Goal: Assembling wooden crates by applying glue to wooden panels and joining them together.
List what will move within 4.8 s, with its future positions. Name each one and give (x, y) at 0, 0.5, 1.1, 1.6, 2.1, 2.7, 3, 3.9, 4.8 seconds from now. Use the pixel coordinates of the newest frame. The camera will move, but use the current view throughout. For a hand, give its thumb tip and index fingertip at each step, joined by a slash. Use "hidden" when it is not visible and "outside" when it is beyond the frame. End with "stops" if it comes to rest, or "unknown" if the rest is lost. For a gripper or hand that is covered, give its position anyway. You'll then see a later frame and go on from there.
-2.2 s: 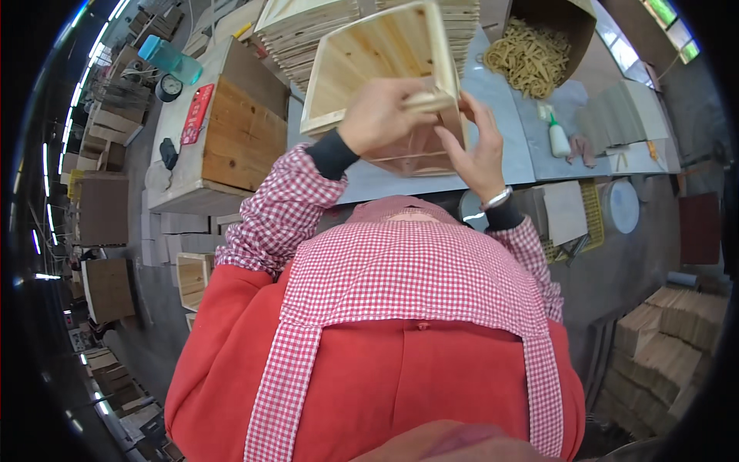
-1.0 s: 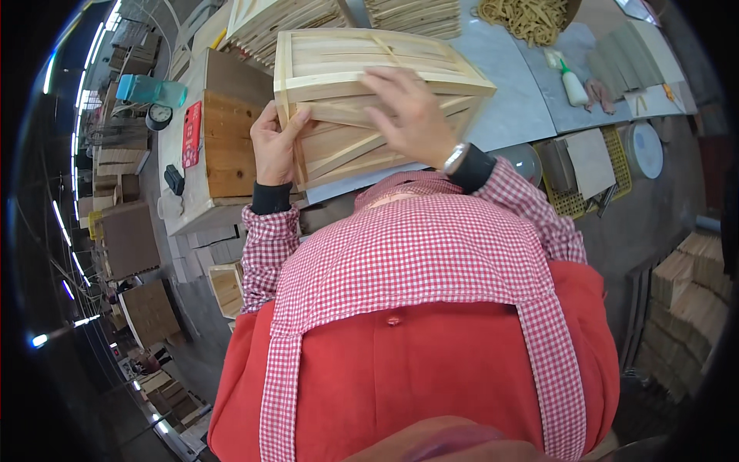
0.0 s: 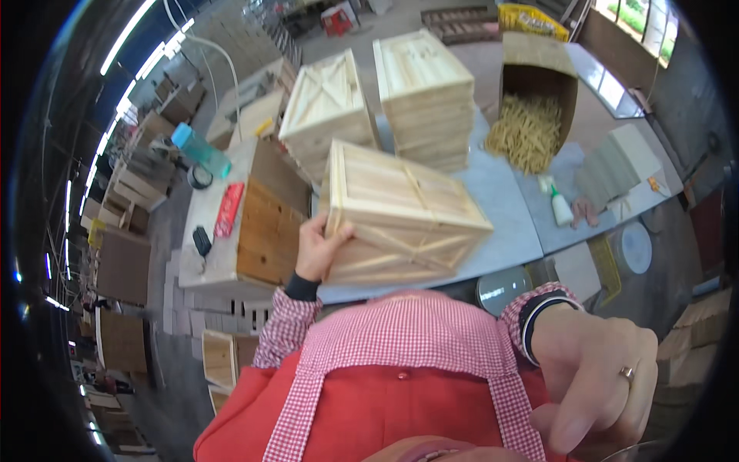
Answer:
assembled wooden crate: (398, 217) (397, 213) (354, 196) (383, 190) (377, 198) (350, 222) (349, 215) (363, 227) (369, 198)
left hand: (353, 228)/(350, 219) (358, 227)/(355, 216) (410, 217)/(402, 202) (454, 230)/(449, 206) (310, 161)/(316, 160) (366, 156)/(354, 156) (374, 204)/(384, 209) (404, 260)/(398, 252) (328, 211)/(332, 203)
right hand: (576, 460)/(578, 427) (594, 458)/(568, 438) (455, 183)/(450, 186) (472, 197)/(471, 199) (477, 182)/(479, 179) (382, 237)/(361, 230) (391, 239)/(371, 230) (384, 233)/(365, 226) (451, 169)/(452, 154)

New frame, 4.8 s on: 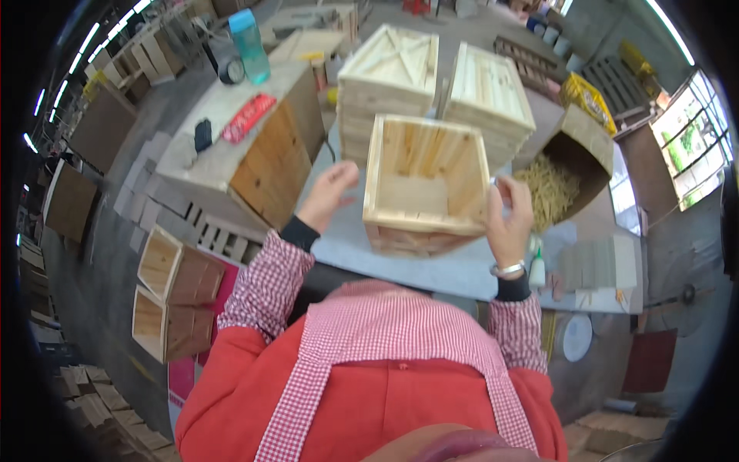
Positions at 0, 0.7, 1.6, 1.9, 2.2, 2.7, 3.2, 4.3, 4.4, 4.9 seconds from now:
assembled wooden crate: (425, 185) (434, 173) (386, 232) (266, 338) (223, 378) (202, 355) (219, 353) stops
left hand: (352, 172)/(355, 165) (365, 219)/(368, 194) (358, 243)/(355, 243) (275, 368)/(270, 356) (244, 390)/(243, 382) (224, 351)/(226, 349) (225, 330)/(220, 320) (416, 204)/(436, 191) (487, 145)/(511, 132) (522, 141)/(525, 138)
right hand: (488, 195)/(495, 183) (485, 229)/(481, 215) (482, 214)/(470, 200) (378, 254)/(362, 238) (367, 262)/(359, 253) (353, 271)/(354, 269) (414, 308)/(417, 307) (365, 355)/(366, 354) (373, 362)/(374, 362) (427, 334)/(428, 336)

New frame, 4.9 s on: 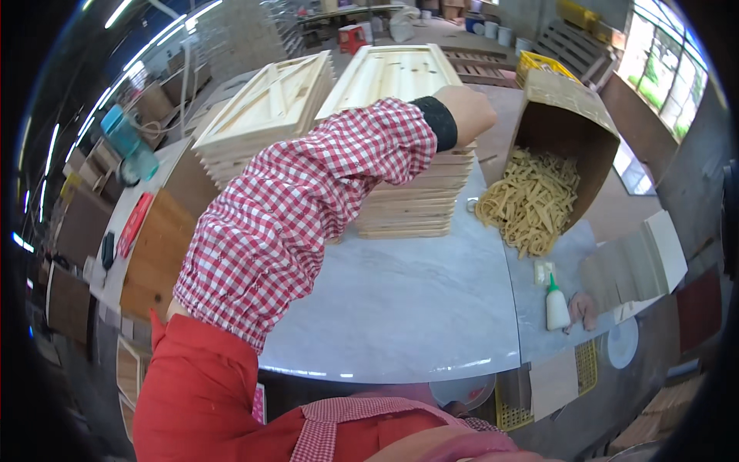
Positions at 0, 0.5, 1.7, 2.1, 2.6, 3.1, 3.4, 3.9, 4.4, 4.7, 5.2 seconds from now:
grooved wooden panel: hidden (383, 136) (344, 356) (339, 346) (343, 347) (347, 352) stops
grooved wooden panel: (393, 79) (385, 107) (385, 372) (393, 361) (398, 366) (385, 379) stops
white glue bottle with green nozzle: (557, 307) (557, 307) (557, 307) (557, 307) (554, 290) (466, 277) (412, 258) (432, 267) (422, 275) (379, 273) (435, 302)
left hand: (467, 132)/(471, 126) (413, 164)/(423, 132) (337, 394)/(338, 380) (321, 393)/(324, 381) (319, 391)/(322, 380) (328, 395)/(330, 384) stops
right hand: (439, 403)/(442, 403) (473, 392)/(474, 392) (394, 281)/(399, 263) (466, 300)/(480, 281) (547, 300)/(569, 293) (475, 273)/(484, 269) (411, 254)/(429, 242) (432, 265)/(446, 244) (421, 271)/(438, 254) (379, 269)/(395, 251) (435, 299)/(449, 279)

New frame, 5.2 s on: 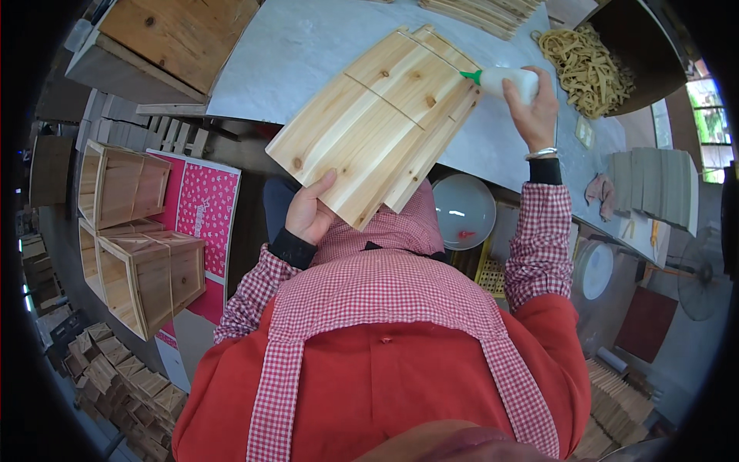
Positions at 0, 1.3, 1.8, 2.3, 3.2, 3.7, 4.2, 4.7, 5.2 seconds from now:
grooved wooden panel: (367, 125) (369, 125) (370, 113) (368, 110) (353, 71) (354, 71) outside hidden hidden
grooved wooden panel: (427, 148) (427, 148) (427, 148) (427, 148) (427, 148) (427, 148) (427, 148) (427, 148) (392, 122)
white glue bottle with green nozzle: (506, 82) (491, 148) (532, 100) (526, 97) (438, 169) (503, 158) (604, 205) (499, 111) (438, 77)
left hand: (332, 173)/(336, 163) (329, 165)/(334, 154) (314, 161)/(324, 144) (314, 155)/(323, 139) (312, 104)/(323, 89) (301, 133)/(308, 112) outside (331, 75)/(340, 73) (338, 165)/(347, 164)
right hand: (505, 81)/(523, 71) (497, 145)/(514, 132) (547, 97)/(542, 104) (537, 91)/(536, 98) (460, 152)/(468, 136) (535, 168)/(529, 141) (622, 237)/(609, 202) (512, 111)/(516, 108) (440, 74)/(461, 64)

